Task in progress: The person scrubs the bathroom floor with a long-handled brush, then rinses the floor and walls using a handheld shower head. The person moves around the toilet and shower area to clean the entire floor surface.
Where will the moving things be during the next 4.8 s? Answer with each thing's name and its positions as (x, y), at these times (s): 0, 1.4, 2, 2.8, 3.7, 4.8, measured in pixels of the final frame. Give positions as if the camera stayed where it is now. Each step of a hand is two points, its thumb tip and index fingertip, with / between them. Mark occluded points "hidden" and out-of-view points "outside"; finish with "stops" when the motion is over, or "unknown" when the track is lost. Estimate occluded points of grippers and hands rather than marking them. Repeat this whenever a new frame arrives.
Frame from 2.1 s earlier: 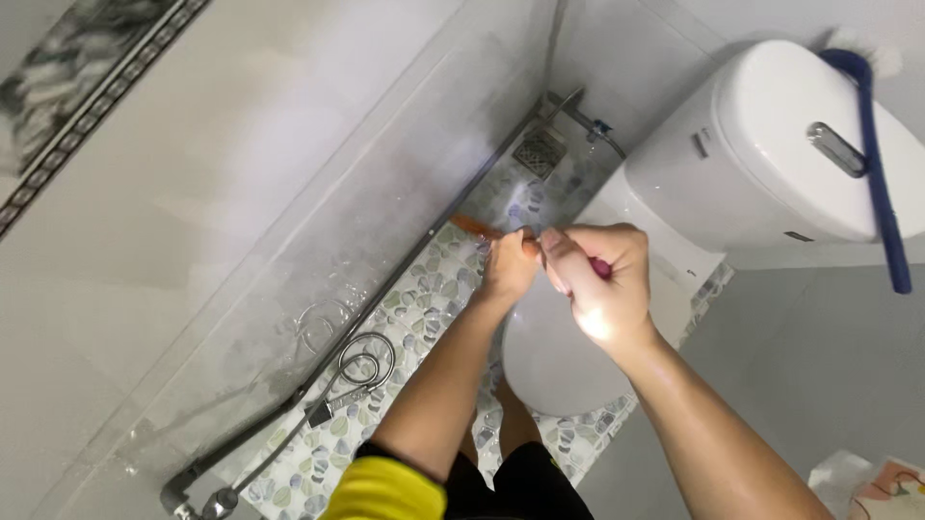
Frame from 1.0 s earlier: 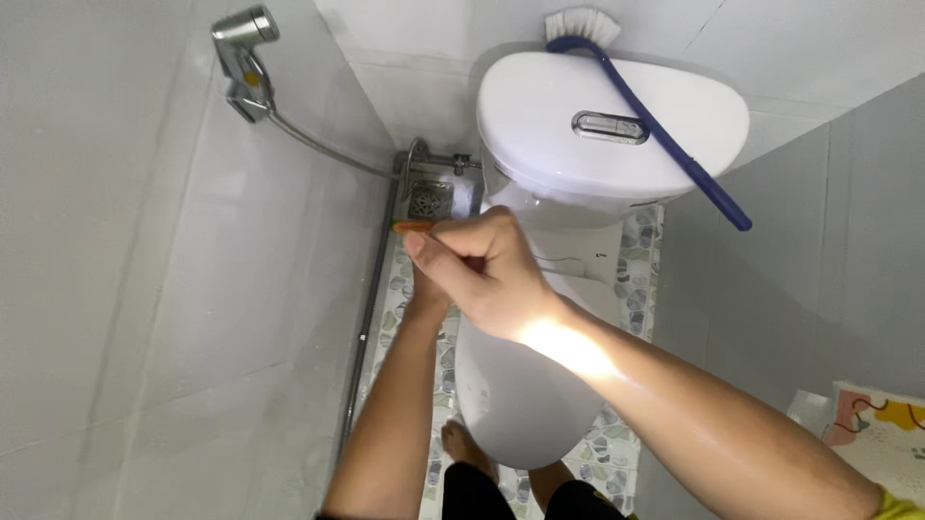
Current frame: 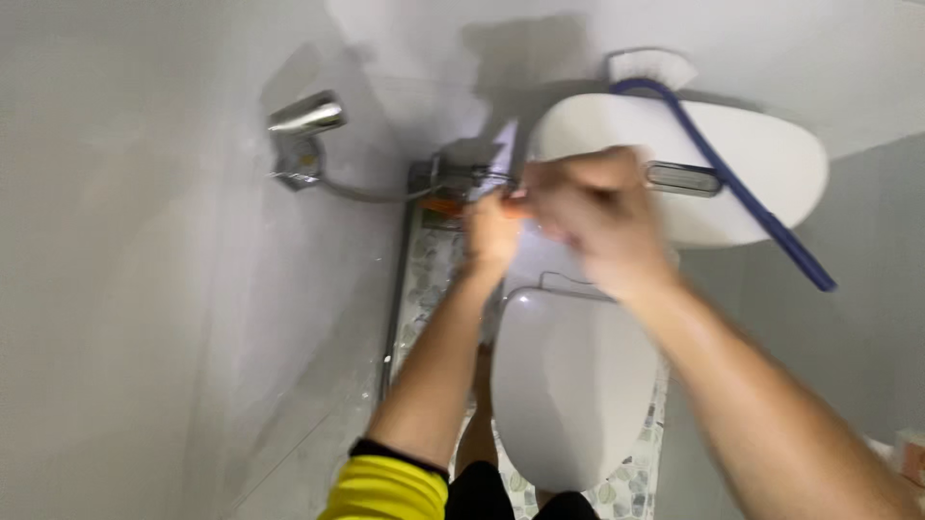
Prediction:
orange long-handled floor brush: (484, 209) (501, 280) outside outside outside outside
left hand: (520, 200)/(517, 190) (532, 271)/(522, 275) (552, 484)/(550, 472) outside outside (891, 281)/(913, 210)
right hand: (541, 194)/(549, 237) (547, 352)/(586, 400) outside outside (888, 352)/(877, 344) outside

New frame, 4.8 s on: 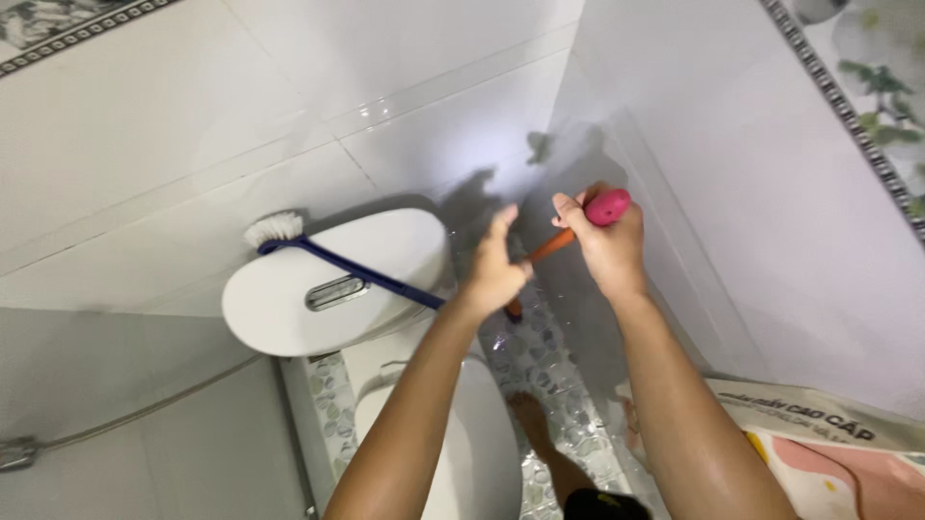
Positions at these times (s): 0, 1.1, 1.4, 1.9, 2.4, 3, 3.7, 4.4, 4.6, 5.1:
orange long-handled floor brush: (549, 248) (554, 264) (525, 297) (527, 305) (536, 347) (581, 494) outside outside outside outside
left hand: (533, 264)/(518, 208) (581, 284)/(573, 288) (543, 304)/(536, 302) (539, 314)/(539, 308) (554, 332)/(545, 311) (620, 472)/(609, 447) outside outside outside outside
right hand: (561, 200)/(573, 216) (617, 261)/(607, 279) (574, 290)/(569, 295) (561, 345)/(571, 346) (574, 435)/(582, 431) outside outside outside outside outside

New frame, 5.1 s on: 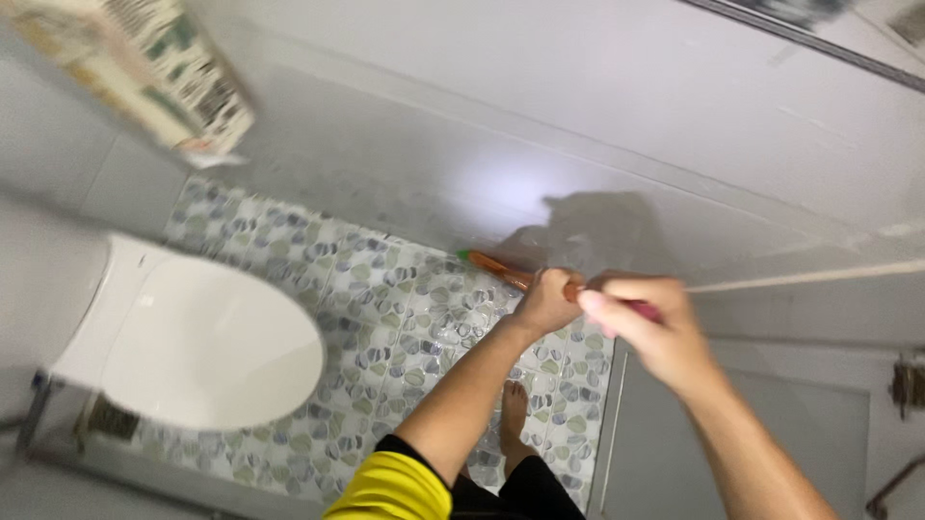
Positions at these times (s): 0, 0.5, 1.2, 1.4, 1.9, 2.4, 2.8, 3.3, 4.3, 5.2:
orange long-handled floor brush: (535, 285) (438, 358) (610, 369) (625, 387) (731, 415) (674, 458) outside outside (767, 502) (575, 367)
left hand: (592, 292)/(579, 304) (475, 356)/(470, 358) (628, 404)/(625, 397) (627, 423)/(616, 397) (728, 443)/(716, 441) (672, 473)/(655, 468) outside (626, 517)/(610, 519) (744, 493)/(719, 486) (584, 380)/(570, 384)
right hand: (587, 297)/(601, 333) (505, 337)/(514, 364) (690, 420)/(676, 429) (701, 451)/(703, 492) (854, 489)/outside outside outside outside outside (716, 424)/(703, 445)

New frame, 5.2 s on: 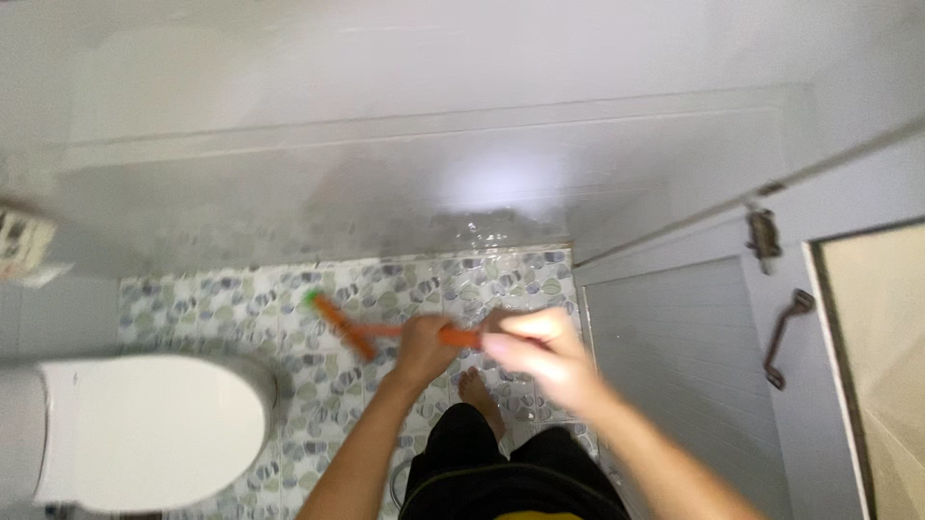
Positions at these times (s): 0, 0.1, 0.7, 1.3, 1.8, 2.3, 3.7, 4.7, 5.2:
orange long-handled floor brush: (412, 332) (431, 307) (333, 373) (360, 279) (279, 430) (324, 352) outside outside outside
left hand: (467, 335)/(455, 344) (493, 309)/(484, 317) (399, 359)/(397, 358) (425, 255)/(430, 263) (357, 406)/(352, 402) (399, 330)/(399, 313) outside outside outside
right hand: (500, 344)/(503, 368) (513, 322)/(512, 352) (382, 311)/(408, 343) (361, 205)/(403, 242) (315, 381)/(342, 404) (307, 306)/(352, 343) outside outside outside

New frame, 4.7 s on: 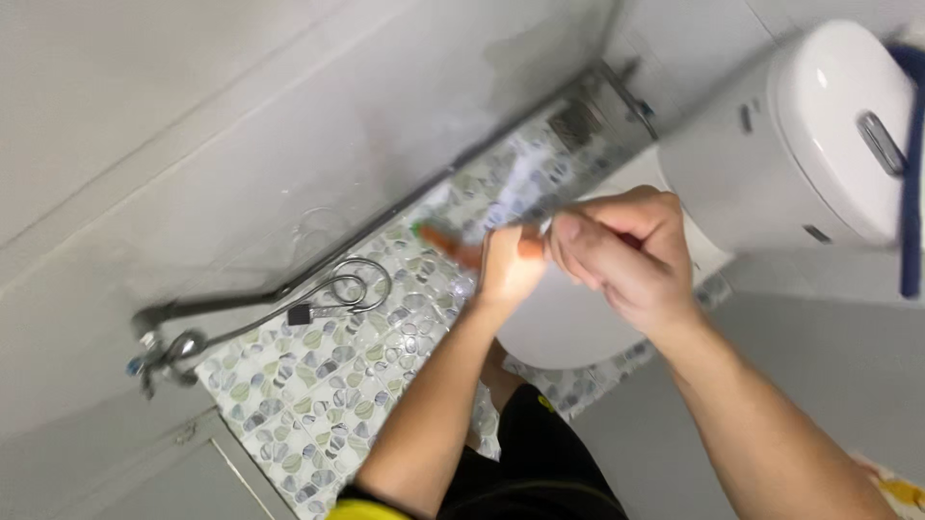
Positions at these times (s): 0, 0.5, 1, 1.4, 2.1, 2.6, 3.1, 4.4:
orange long-handled floor brush: (491, 253) outside (268, 506) (436, 314) (412, 320) (460, 230) (367, 270) (404, 229)
left hand: (545, 240)/(539, 245) (295, 480)/(297, 482) (340, 446)/(336, 449) (490, 286)/(496, 285) (467, 291)/(459, 286) (519, 210)/(519, 208) (424, 273)/(418, 274) (443, 243)/(446, 237)
right hand: (573, 235)/(591, 283) outside (276, 502)/(310, 510) (486, 287)/(517, 317) (460, 303)/(457, 311) (576, 163)/(584, 197) (435, 234)/(456, 251) (473, 184)/(470, 199)

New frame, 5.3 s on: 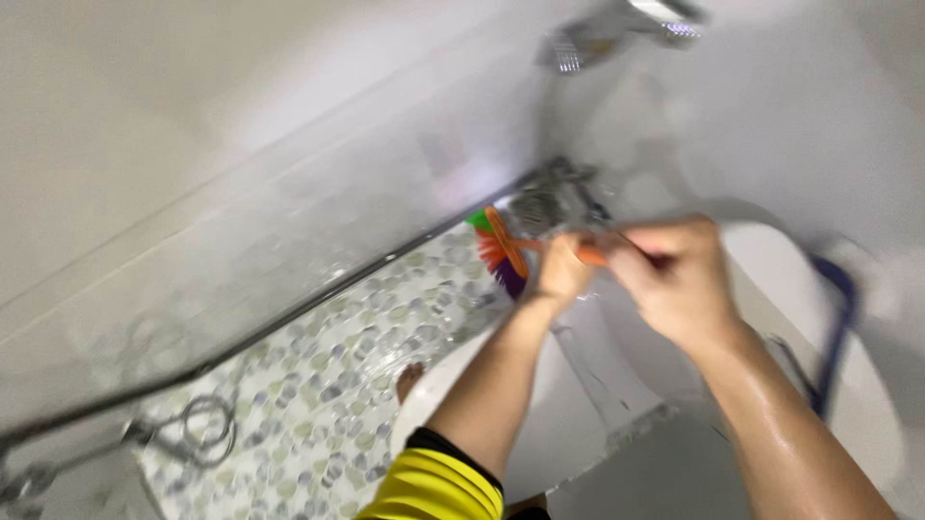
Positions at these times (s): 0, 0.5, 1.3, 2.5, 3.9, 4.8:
orange long-handled floor brush: (549, 248) (465, 345) (631, 284) (270, 475) (561, 281) (485, 338)
left hand: (599, 247)/(601, 242) (485, 331)/(480, 329) (640, 284)/(640, 298) (352, 428)/(362, 424) (626, 305)/(632, 292) (555, 313)/(556, 307)
right hand: (616, 243)/(615, 266) (524, 363)/(512, 369) (673, 329)/(707, 370) outside (737, 339)/(725, 386) (573, 394)/(591, 443)

